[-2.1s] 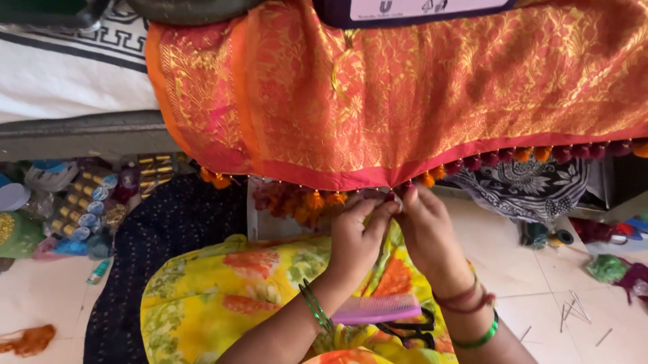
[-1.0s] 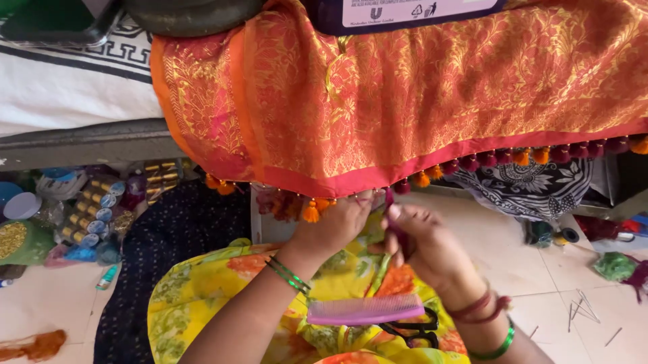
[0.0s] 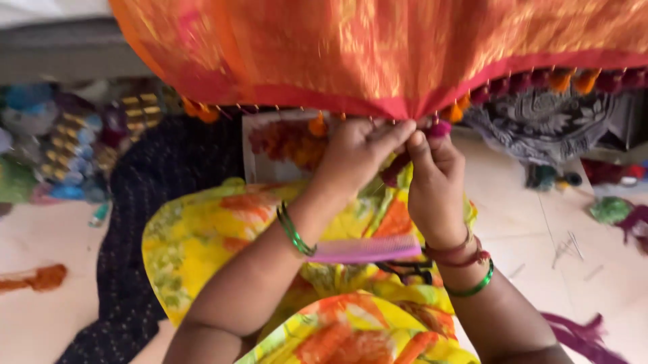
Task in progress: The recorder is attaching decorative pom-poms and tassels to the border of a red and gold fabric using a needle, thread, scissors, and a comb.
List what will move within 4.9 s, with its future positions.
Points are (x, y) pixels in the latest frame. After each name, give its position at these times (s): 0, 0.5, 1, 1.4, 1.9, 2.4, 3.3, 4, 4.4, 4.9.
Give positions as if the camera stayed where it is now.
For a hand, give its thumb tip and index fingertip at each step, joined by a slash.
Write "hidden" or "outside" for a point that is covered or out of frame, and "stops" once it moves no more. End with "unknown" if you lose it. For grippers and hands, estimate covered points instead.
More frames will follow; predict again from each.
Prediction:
pink comb: (364, 250) (353, 259) (504, 136) (484, 137) (454, 177) (369, 248) (354, 255) (415, 236) (535, 211) (545, 168)
maroon thread tassel: (401, 160) (384, 158) (379, 164) (372, 177) (375, 155) (392, 151) (390, 156) (374, 148) (376, 147) (398, 155)
left hand: (406, 128)/(412, 132) (398, 127)/(412, 126) (394, 125)/(409, 138) (391, 127)/(403, 140) (388, 125)/(396, 139) (394, 148)/(395, 153) (404, 132)/(411, 130) (386, 120)/(403, 121) (388, 121)/(402, 125) (411, 126)/(424, 115)
right hand: (416, 139)/(400, 150) (368, 279)/(349, 260) (475, 163)/(452, 148) (458, 163)/(438, 162) (439, 196)/(422, 191) (416, 152)/(410, 144) (385, 240)/(378, 230) (430, 247)/(408, 219) (564, 211)/(562, 182) (506, 142)/(516, 152)

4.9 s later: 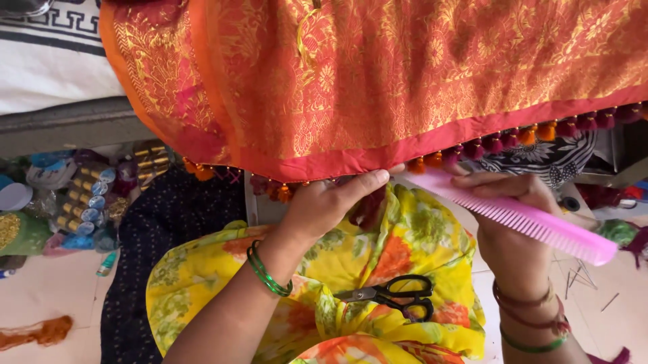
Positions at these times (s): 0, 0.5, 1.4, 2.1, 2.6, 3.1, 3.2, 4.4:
pink comb: (508, 214) (505, 188) (530, 230) (426, 213) (423, 191) (416, 209) (415, 225) (322, 292)
maroon thread tassel: (372, 203) (364, 199) (356, 199) (349, 194) (355, 213) (359, 195) (361, 200) (365, 204)
left hand: (381, 176)/(394, 165) (373, 173)/(386, 165) (369, 167)/(380, 184) (369, 167)/(380, 179) (367, 170)/(379, 180) (368, 171)/(378, 181) (370, 171)/(379, 181) (361, 206)/(374, 212)
right hand: (476, 187)/(485, 197) (466, 185)/(478, 185) (553, 244)/(556, 234) (462, 210)/(436, 200) (437, 195)/(416, 183) (430, 204)/(414, 195) (433, 208)/(419, 201) (382, 190)/(374, 191)

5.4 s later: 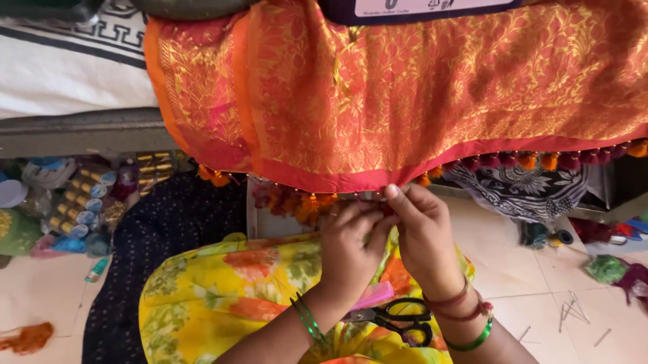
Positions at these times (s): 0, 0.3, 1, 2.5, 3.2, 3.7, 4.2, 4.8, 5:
maroon thread tassel: (388, 209) (387, 225) (401, 203) (379, 205) (377, 203) (379, 223) (382, 205) (389, 229) (387, 230)
thin gold thread: hidden hidden hidden hidden (396, 165) hidden hidden hidden (392, 244)
left hand: (391, 215)/(386, 212) (382, 204)/(375, 192) (402, 209)/(403, 203) (404, 202)/(407, 200) (395, 198)/(401, 193) (383, 191)/(394, 195) (376, 193)/(387, 196) (402, 202)/(411, 208) (403, 202)/(412, 207)
right hand: (399, 192)/(387, 197) (405, 201)/(390, 211) (417, 189)/(407, 190) (428, 173)/(418, 162) (396, 215)/(396, 208) (612, 289)/(587, 287) (602, 235)/(621, 234) (396, 261)/(395, 222) (406, 262)/(418, 224)

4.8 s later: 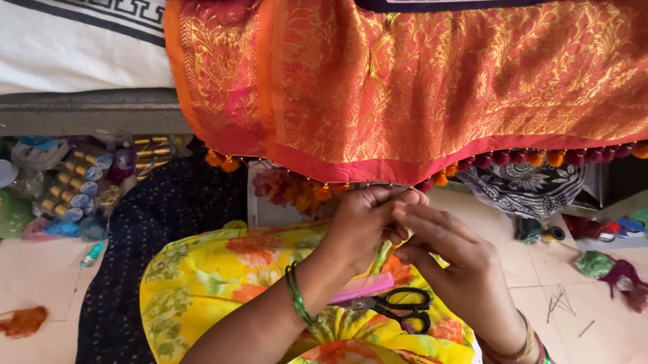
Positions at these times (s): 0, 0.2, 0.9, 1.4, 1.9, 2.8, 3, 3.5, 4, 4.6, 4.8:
maroon thread tassel: (397, 222) (395, 223) (383, 219) (375, 194) (367, 198) (361, 201) (364, 201) (371, 202) (353, 205) (371, 221) (376, 225)
thin gold thread: hidden (400, 237) (415, 185) (408, 181) (400, 177) hidden hidden (394, 189) (394, 186) (395, 182) (398, 187)
left hand: (410, 196)/(419, 202) (412, 196)/(419, 201) (406, 203)/(411, 203) (388, 191)/(394, 184) (389, 190)/(385, 187) (384, 192)/(384, 184) (379, 191)/(382, 186) (386, 193)/(389, 190) (376, 196)/(375, 190) (385, 196)/(390, 195) (386, 198)/(394, 195)
right hand: (404, 254)/(405, 215) (414, 255)/(427, 218) (440, 177)/(434, 173) (380, 168)/(370, 163) (411, 166)/(403, 154) (412, 199)/(401, 193) (390, 168)/(377, 160) (406, 196)/(407, 185) (406, 190)/(376, 177) (419, 193)/(401, 186) (421, 201)/(404, 189)

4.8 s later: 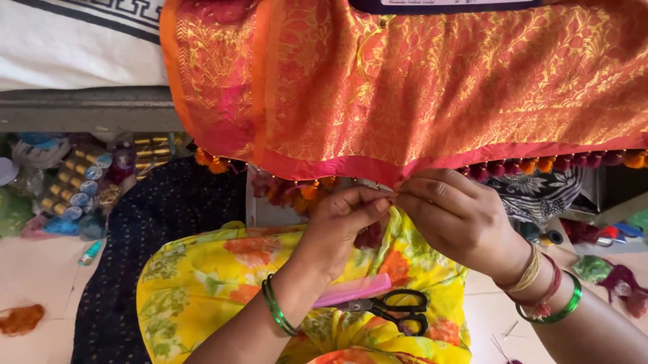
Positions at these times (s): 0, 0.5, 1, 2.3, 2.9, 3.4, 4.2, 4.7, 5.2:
maroon thread tassel: (371, 229) (373, 208) (383, 214) (382, 216) (390, 219) (397, 222) (399, 218) (397, 207) (390, 209)
thin gold thread: (393, 191) (393, 197) (392, 194) hidden hidden (407, 203) (407, 198) (407, 194) (400, 190)
left hand: (381, 202)/(389, 199) (386, 203)/(387, 197) (384, 196)/(377, 196) (403, 215)/(400, 211) (388, 210)/(392, 201) (401, 218)/(398, 220) (393, 196)/(416, 172) (398, 198)/(392, 193) (384, 183)/(377, 189)
right hand: (415, 205)/(399, 194) (408, 200)/(407, 193) (403, 201)/(396, 196) (424, 208)/(418, 199) (412, 208)/(406, 193) (426, 208)/(424, 199) (425, 203)/(423, 196) (423, 201)/(418, 190) (429, 206)/(409, 196)

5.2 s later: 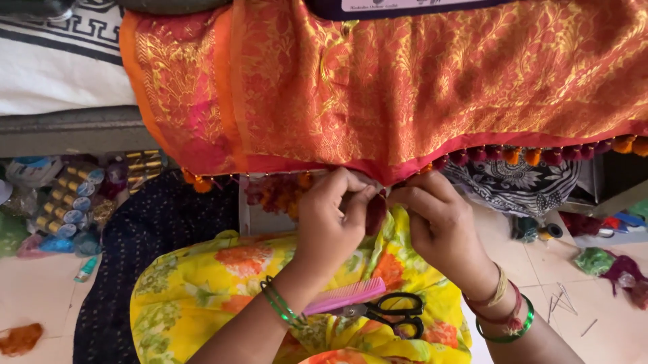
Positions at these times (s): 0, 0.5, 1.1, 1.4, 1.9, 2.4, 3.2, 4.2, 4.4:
black-handled scissors: (372, 310) (372, 310) (372, 310) (372, 310) (372, 310) (372, 310) (374, 317) (461, 291) (447, 281)
maroon thread tassel: (376, 212) (376, 217) (376, 224) (369, 224) (369, 224) (369, 224) (369, 224) (335, 189) (335, 193)
thin gold thread: (385, 193) hidden hidden hidden (394, 201) (377, 197) (367, 192) (362, 184) (365, 190)
left hand: (368, 186)/(361, 192) (386, 210)/(387, 203) (372, 206)/(367, 205) (382, 212)/(376, 203) (379, 201)/(368, 203) (362, 201)/(354, 205) (369, 199)/(366, 201) (352, 195)/(348, 199) (355, 200)/(349, 205)
right hand: (415, 207)/(393, 198) (410, 215)/(403, 209) (392, 207)/(383, 193) (407, 206)/(399, 195) (420, 204)/(422, 201) (405, 217)/(406, 213) outside/(395, 331) (468, 350)/(480, 339) (476, 331)/(479, 324)

